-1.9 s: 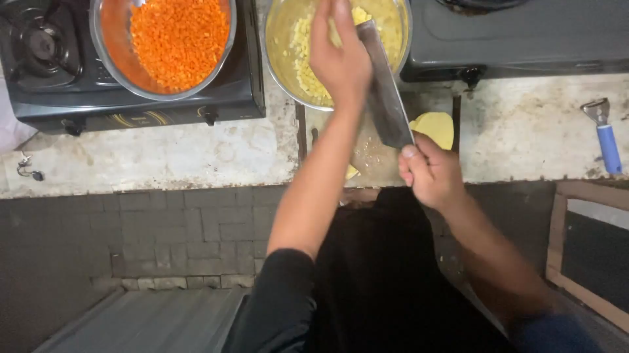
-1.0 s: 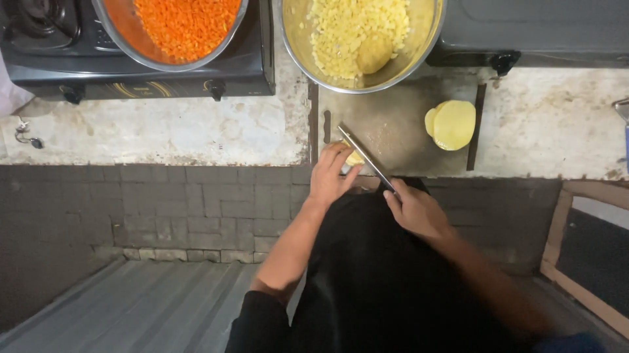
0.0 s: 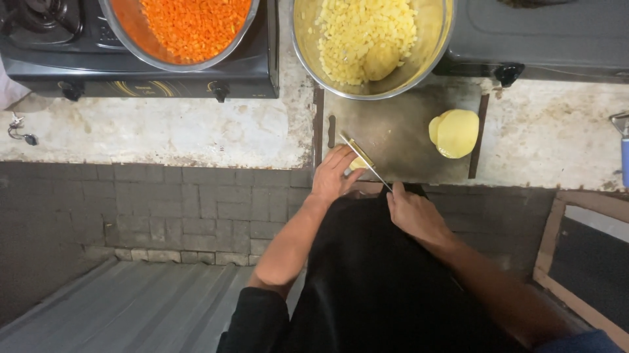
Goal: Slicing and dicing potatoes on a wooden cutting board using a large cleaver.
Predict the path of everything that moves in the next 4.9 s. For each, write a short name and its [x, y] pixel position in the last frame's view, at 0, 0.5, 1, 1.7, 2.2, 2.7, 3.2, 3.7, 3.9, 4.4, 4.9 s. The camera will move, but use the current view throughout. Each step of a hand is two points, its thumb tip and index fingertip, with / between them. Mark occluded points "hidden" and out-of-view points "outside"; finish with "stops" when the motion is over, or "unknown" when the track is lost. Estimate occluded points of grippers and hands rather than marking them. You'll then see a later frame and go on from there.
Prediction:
large steel cleaver: [366, 161] [367, 158] [367, 163] [376, 161] [364, 166] [362, 159] [378, 160] [396, 152] [380, 162] stops
small potato piece: [357, 162] [358, 162] [357, 165] [355, 164] [353, 167] [355, 168] [369, 160] [371, 157] stops
right hand: [386, 198]/[393, 196] [388, 192]/[396, 195] [388, 199]/[396, 202] [393, 205]/[404, 207] [386, 206]/[395, 207] [379, 195]/[390, 196] [390, 200]/[401, 202] [404, 195]/[415, 203] [390, 204]/[404, 207] [385, 200]/[393, 204] [387, 202]/[399, 206]

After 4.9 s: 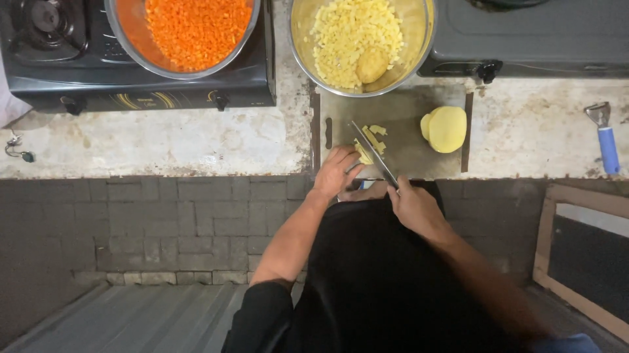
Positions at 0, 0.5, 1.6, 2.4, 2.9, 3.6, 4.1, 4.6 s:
large steel cleaver: [374, 153] [370, 158] [414, 146] [374, 146] [428, 105] [439, 71] [404, 33] [428, 74]
small potato piece: [367, 151] [368, 150] [372, 144] [373, 143] [420, 91] hidden hidden hidden
left hand: [364, 164]/[361, 155] [364, 162]/[361, 156] [375, 166]/[356, 131] [387, 142]/[375, 122] [437, 89]/[425, 61] outside/[365, 11] [355, 12]/outside [404, 46]/[412, 38]
right hand: [386, 193]/[398, 196] [386, 195]/[394, 197] [422, 173]/[420, 187] [372, 176]/[367, 188] [403, 160]/[411, 160] [450, 127]/[451, 137] [440, 86]/[438, 69] [455, 114]/[454, 93]

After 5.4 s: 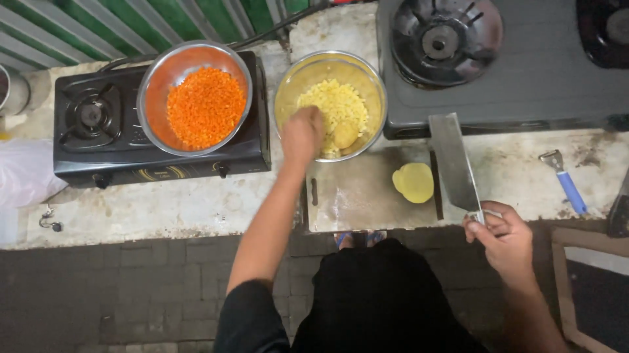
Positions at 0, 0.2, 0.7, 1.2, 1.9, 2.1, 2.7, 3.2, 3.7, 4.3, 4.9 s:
large steel cleaver: [455, 165] [497, 157] [468, 189] [447, 188] [404, 195] [404, 197] [403, 196] [404, 194] [403, 194] [406, 196] [406, 200]
stack of round potato slices: [415, 182] [415, 182] [422, 183] [384, 183] [370, 194] [377, 196] stops
left hand: [316, 113]/[315, 126] [401, 196]/[404, 185] [421, 191]/[410, 164] [381, 188]/[379, 179] [371, 222]/[369, 176] [383, 223]/[371, 175] [385, 215]/[378, 182] [363, 205]/[384, 189] [373, 194]/[387, 188] [368, 195]/[385, 184] [371, 192]/[384, 182]
right hand: [471, 225]/[478, 208] [493, 220]/[504, 204] [479, 238]/[484, 219] [463, 232]/[465, 214] [422, 228]/[424, 218] [424, 228]/[426, 218] [422, 230]/[420, 220] [425, 224]/[422, 216] [421, 228]/[417, 222] [426, 230]/[421, 225] [424, 236]/[420, 232]

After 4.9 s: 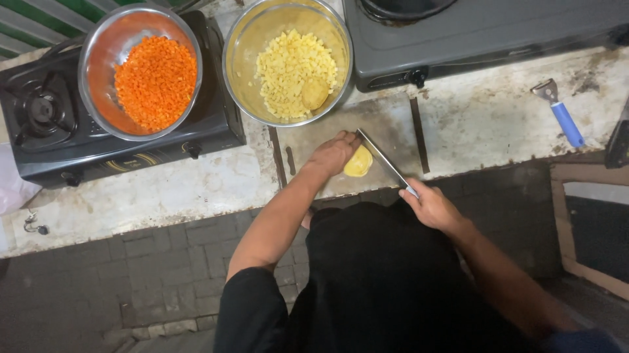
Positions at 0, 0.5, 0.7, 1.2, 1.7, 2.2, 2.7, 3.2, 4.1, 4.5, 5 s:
large steel cleaver: [382, 158] [382, 160] [378, 160] [381, 158] [370, 155] [369, 152] [369, 154] [364, 157] stops
left hand: [347, 153]/[360, 141] [358, 178]/[362, 160] [360, 177]/[364, 161] [357, 168]/[359, 158] stops
right hand: [403, 193]/[401, 189] [405, 194]/[403, 190] [400, 199]/[401, 192] [408, 196]/[408, 187] [398, 192]/[402, 186] [393, 188]/[404, 187] [392, 189]/[402, 185] [389, 193]/[402, 189] [388, 185]/[398, 183] [385, 193]/[396, 189] [383, 183]/[392, 176]

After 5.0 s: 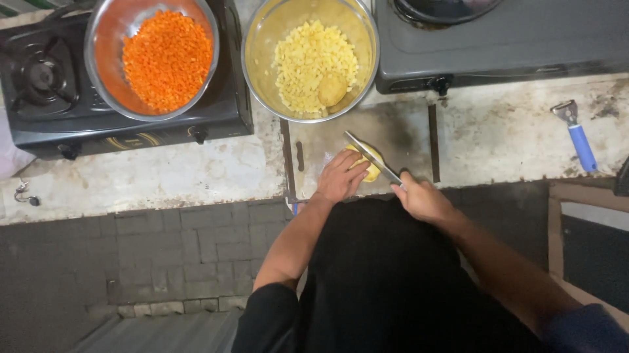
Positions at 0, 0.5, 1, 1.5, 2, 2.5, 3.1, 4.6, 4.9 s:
large steel cleaver: [372, 158] [371, 162] [370, 164] [372, 155] [370, 164] [365, 162] [369, 165] [365, 169] [356, 165]
left hand: [368, 173]/[369, 164] [366, 173]/[366, 166] [366, 172]/[367, 165] [366, 173]/[366, 167] [364, 174]/[364, 168] [364, 173]/[364, 168] [360, 174]/[361, 172] stops
right hand: [393, 189]/[403, 183] [399, 199]/[411, 197] [393, 200]/[403, 192] [391, 184]/[400, 182] [395, 197]/[406, 196] [384, 193]/[397, 188] [394, 196]/[402, 197] [390, 200]/[401, 197] [377, 195]/[387, 189]

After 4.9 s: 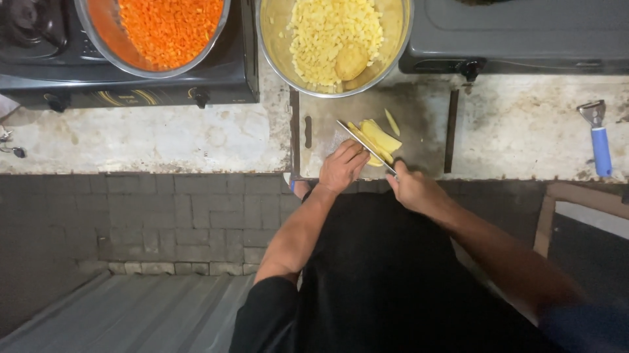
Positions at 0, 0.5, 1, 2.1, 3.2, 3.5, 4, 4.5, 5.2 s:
large steel cleaver: [367, 147] [365, 141] [372, 152] [369, 152] [366, 151] [368, 154] [359, 144] [380, 146] [395, 142]
left hand: [367, 155]/[369, 154] [366, 159]/[367, 157] [366, 159]/[367, 157] [365, 162]/[364, 161] [364, 163]/[364, 161] [364, 162]/[365, 160] [365, 163]/[366, 160] [330, 134]/[337, 114] [340, 147]/[347, 143]
right hand: [386, 181]/[397, 175] [387, 174]/[398, 167] [397, 189]/[407, 186] [394, 187]/[405, 184] [389, 185]/[399, 181] [393, 188]/[402, 186] [381, 179]/[390, 169] [402, 186]/[414, 187] [407, 183]/[420, 189]

